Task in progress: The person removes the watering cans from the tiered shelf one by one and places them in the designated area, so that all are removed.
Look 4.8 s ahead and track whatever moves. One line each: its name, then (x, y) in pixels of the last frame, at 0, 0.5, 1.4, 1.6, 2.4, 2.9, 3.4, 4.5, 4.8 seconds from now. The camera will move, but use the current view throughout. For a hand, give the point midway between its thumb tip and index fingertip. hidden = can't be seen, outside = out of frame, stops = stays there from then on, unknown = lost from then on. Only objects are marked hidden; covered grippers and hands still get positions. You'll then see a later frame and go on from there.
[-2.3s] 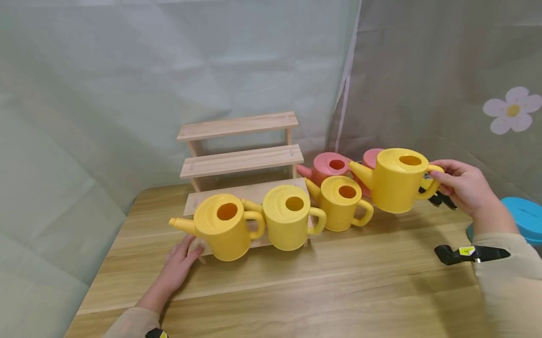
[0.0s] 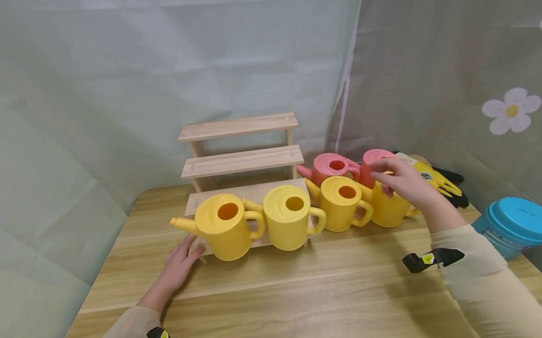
pale yellow watering can: (286, 218) (286, 218) (286, 218) (287, 218) (312, 219) (332, 225) (346, 234) (346, 241) (346, 241)
right hand: (361, 172) (315, 196) (303, 215) (303, 214) (329, 211) (352, 217) (366, 224) (363, 228) (359, 215)

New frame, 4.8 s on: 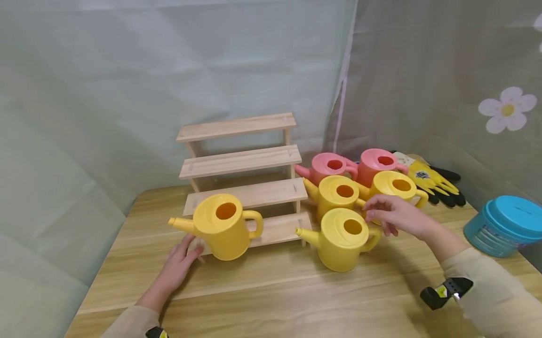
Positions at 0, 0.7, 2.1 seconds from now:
right hand: (357, 214) (276, 205) (236, 218)

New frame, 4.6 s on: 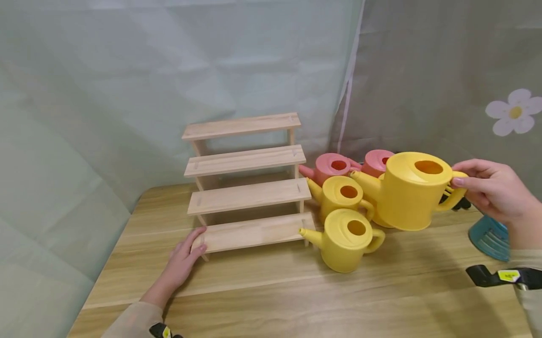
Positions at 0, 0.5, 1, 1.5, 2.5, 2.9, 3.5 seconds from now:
yellow watering can: (412, 192) (422, 204) (425, 216) (420, 227) (410, 233) stops
right hand: (444, 177) (453, 191) (454, 205) (446, 215) (434, 228) (433, 227) (434, 207)

